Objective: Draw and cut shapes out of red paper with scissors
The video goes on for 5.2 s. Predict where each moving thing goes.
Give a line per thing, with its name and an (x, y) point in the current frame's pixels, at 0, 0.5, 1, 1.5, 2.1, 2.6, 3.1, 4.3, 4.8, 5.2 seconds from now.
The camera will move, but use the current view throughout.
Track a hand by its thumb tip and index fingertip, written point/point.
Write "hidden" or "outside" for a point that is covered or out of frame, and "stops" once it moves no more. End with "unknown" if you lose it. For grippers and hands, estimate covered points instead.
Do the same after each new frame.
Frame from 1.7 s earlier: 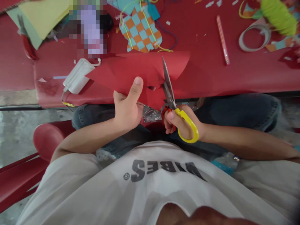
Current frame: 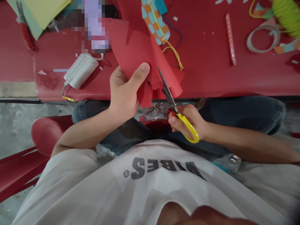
scissors with yellow and red handles: (175, 109) (174, 110) (173, 111) (171, 112) (171, 111) (173, 110) (180, 107) (191, 102) (191, 105) (191, 105)
red paper sheet: (138, 50) (143, 47) (143, 50) (144, 53) (142, 55) (141, 55) (138, 51) (178, 61) (182, 62) (183, 62)
left hand: (145, 66)/(144, 62) (142, 62)/(145, 59) (137, 55)/(142, 64) (136, 51)/(130, 76) (142, 57)/(137, 74) (118, 48)/(134, 67) (136, 62)/(137, 58) (147, 80)/(142, 76) (152, 94)/(153, 106) (150, 97)/(154, 112)
right hand: (164, 124)/(177, 128) (164, 123)/(179, 127) (162, 124)/(180, 128) (161, 125)/(178, 128) (161, 124)/(178, 128) (165, 124)/(179, 129) (175, 124)/(183, 129) (191, 122)/(185, 128) (189, 128)/(186, 131) (187, 124)/(183, 131)

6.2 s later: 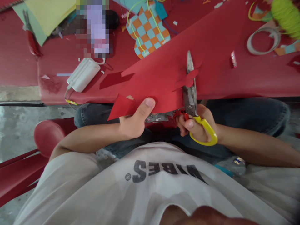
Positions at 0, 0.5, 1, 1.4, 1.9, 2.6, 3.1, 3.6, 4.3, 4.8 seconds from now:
scissors with yellow and red handles: (192, 109) (188, 110) (185, 111) (182, 112) (177, 115) (183, 107) (178, 110) stops
red paper sheet: (176, 69) (160, 70) (143, 69) (131, 55) (135, 51) (155, 41) (151, 46) (150, 51) stops
left hand: (150, 103)/(149, 96) (135, 88)/(139, 82) (134, 85)/(143, 77) (125, 73)/(132, 68) (121, 65)/(131, 58) (156, 83)/(155, 87) (153, 78)/(151, 82) (158, 77)/(156, 86) stops
right hand: (181, 125)/(186, 131) (175, 127)/(186, 134) (173, 126)/(184, 134) (171, 124)/(184, 133) (168, 126)/(183, 132) (171, 116)/(180, 128) (168, 121)/(179, 130) (167, 120)/(173, 127) (168, 117)/(175, 129) (168, 119)/(178, 128)

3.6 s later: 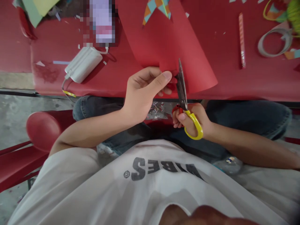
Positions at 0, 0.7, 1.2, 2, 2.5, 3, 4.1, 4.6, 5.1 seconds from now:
scissors with yellow and red handles: (185, 107) (185, 107) (185, 107) (188, 109) (189, 108) (188, 108) (190, 111) (197, 112) (196, 109)
red paper sheet: (166, 39) (169, 41) (167, 41) (169, 35) (171, 35) (171, 34) (172, 33) (167, 21) (174, 26)
left hand: (173, 70)/(167, 81) (171, 72)/(166, 82) (169, 71)/(167, 81) (173, 73)/(163, 81) (176, 65)/(161, 80) (175, 72)/(163, 81) (177, 63)/(160, 75) (175, 65)/(157, 73) (174, 73)/(161, 82)
right hand: (174, 118)/(178, 125) (174, 115)/(180, 127) (174, 116)/(183, 127) (177, 119)/(188, 126) (179, 120)/(190, 128) (178, 119)/(189, 127) (187, 137)/(194, 131) (209, 141)/(200, 131) (199, 134)/(200, 126)

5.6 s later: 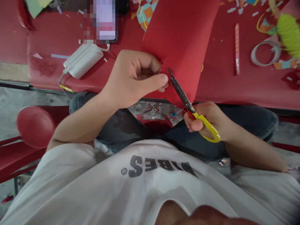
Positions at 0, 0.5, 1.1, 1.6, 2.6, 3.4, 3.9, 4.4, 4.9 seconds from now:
scissors with yellow and red handles: (192, 109) (191, 109) (190, 109) (189, 109) (186, 109) stops
red paper sheet: (182, 36) (183, 38) (202, 42) (209, 48) (205, 48) (206, 58) (204, 58) (203, 59) (193, 61)
left hand: (172, 77)/(162, 84) (173, 76)/(161, 84) (175, 77)/(163, 78) (178, 76)/(165, 79) (171, 76)/(160, 80) (179, 71)/(153, 81) (174, 76)/(157, 82) (167, 80)/(156, 81) (165, 75)/(155, 76)
right hand: (196, 131)/(194, 128) (193, 131)/(193, 128) (191, 131)/(193, 127) (187, 131)/(193, 127) (186, 133)/(188, 127) (184, 134)/(189, 126) (182, 132)/(190, 127) stops

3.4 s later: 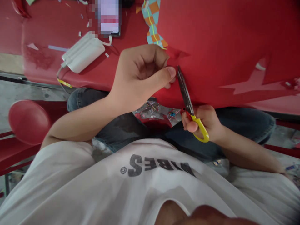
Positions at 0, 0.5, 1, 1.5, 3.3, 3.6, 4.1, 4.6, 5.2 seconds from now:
red paper sheet: (223, 56) (220, 57) (217, 59) (208, 60) (205, 53) (204, 54) (202, 56) (202, 62) (198, 66)
left hand: (193, 69)/(161, 79) (186, 75)/(164, 81) (176, 79)/(163, 80) (176, 73)/(162, 74) (179, 69)/(170, 75) (180, 69)/(170, 77) (169, 71)/(165, 78) (166, 71)/(163, 80) (162, 71)/(161, 83)
right hand: (188, 134)/(191, 127) (186, 133)/(192, 128) (185, 131)/(193, 128) (184, 133)/(192, 128) (197, 137)/(194, 129) (197, 138)/(196, 129) (193, 137)/(198, 130) stops

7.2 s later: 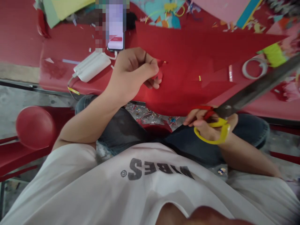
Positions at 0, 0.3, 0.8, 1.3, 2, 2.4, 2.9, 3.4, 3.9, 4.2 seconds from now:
scissors with yellow and red handles: (243, 102) outside (233, 18) outside (219, 90) (231, 90) (207, 103) (187, 107) (189, 109) (190, 110)
red paper sheet: (192, 66) (193, 77) (194, 79) (210, 55) (240, 24) (229, 55) (218, 65) (202, 58) (185, 72) (180, 79)
left hand: (164, 63)/(156, 73) (169, 70)/(158, 77) (167, 80)/(161, 82) (189, 73)/(192, 61) (198, 84)/(185, 75) (185, 74)/(180, 72) (174, 62)/(172, 61) (170, 58)/(160, 68) (162, 72)/(162, 71) (160, 77)/(161, 78)

